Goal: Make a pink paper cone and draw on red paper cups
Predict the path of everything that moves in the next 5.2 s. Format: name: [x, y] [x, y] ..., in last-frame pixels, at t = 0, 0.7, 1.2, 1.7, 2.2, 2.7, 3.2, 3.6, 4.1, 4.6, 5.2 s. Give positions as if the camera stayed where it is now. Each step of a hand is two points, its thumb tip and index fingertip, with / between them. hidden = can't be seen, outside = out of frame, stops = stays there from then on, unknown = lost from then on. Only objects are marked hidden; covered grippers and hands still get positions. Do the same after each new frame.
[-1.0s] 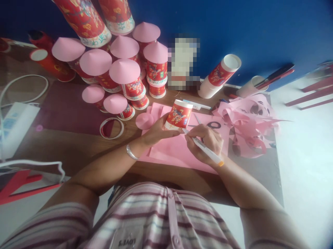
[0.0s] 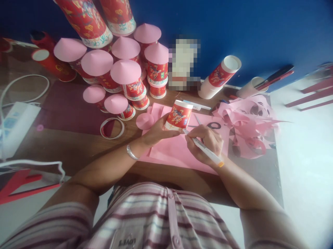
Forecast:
left hand: [181, 133]/[182, 118] [181, 134]/[182, 118] [181, 133]/[183, 119] [180, 132]/[181, 118] [180, 131]/[181, 118] [179, 131]/[182, 119] [179, 131]/[181, 118] [179, 131]/[181, 118] [180, 131]/[181, 118] [179, 130]/[179, 114] [177, 123]/[180, 113]
right hand: [187, 135]/[190, 138] [187, 134]/[190, 137] [188, 132]/[191, 135] [188, 133]/[191, 136] [188, 133]/[191, 137] [189, 131]/[193, 136] [189, 132]/[192, 138] [188, 134]/[191, 138] [187, 134]/[190, 138] [189, 139]/[191, 141] [191, 141]/[193, 142]

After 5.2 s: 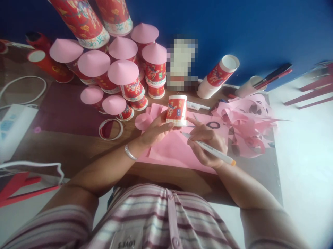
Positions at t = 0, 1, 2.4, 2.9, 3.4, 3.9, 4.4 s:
left hand: [176, 123]/[179, 113] [179, 131]/[181, 118] stops
right hand: [190, 141]/[192, 143] [187, 141]/[190, 142] [186, 135]/[189, 138] stops

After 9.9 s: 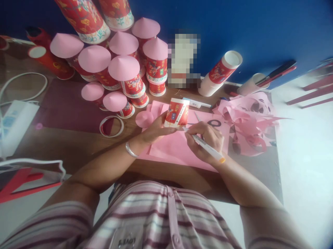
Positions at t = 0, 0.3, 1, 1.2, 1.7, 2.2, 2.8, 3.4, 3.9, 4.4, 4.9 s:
white marker with orange end: [206, 146] [205, 146] [209, 144] [209, 144] [207, 145] [208, 144] [206, 146] [206, 146] [203, 137] [196, 136] [191, 136]
left hand: [178, 129]/[181, 118] [178, 129]/[181, 116] [178, 130]/[182, 118] [178, 130]/[182, 117] [178, 130]/[182, 117] [178, 129]/[182, 118] [178, 129]/[182, 117] [180, 130]/[181, 117] [176, 126]/[180, 112] stops
right hand: [188, 131]/[190, 136] [187, 131]/[190, 137] [190, 129]/[192, 134] [190, 130]/[192, 134] [189, 131]/[191, 136] [189, 131]/[191, 135] [188, 132]/[190, 137] [188, 132]/[190, 137] [190, 126]/[189, 124] [187, 125]/[185, 127] [186, 128]/[182, 128]

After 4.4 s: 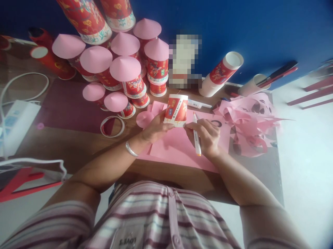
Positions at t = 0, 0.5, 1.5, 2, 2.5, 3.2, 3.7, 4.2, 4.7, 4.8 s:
white marker with orange end: [197, 136] [192, 137] [205, 149] [204, 148] [203, 147] [206, 148] [204, 148] [205, 147] [205, 150] [204, 150]
left hand: [176, 125]/[181, 113] [184, 127]/[181, 111] [180, 129]/[183, 114] stops
right hand: [188, 126]/[186, 127] [187, 128]/[183, 128] [188, 135]/[190, 137] [188, 134]/[190, 138] stops

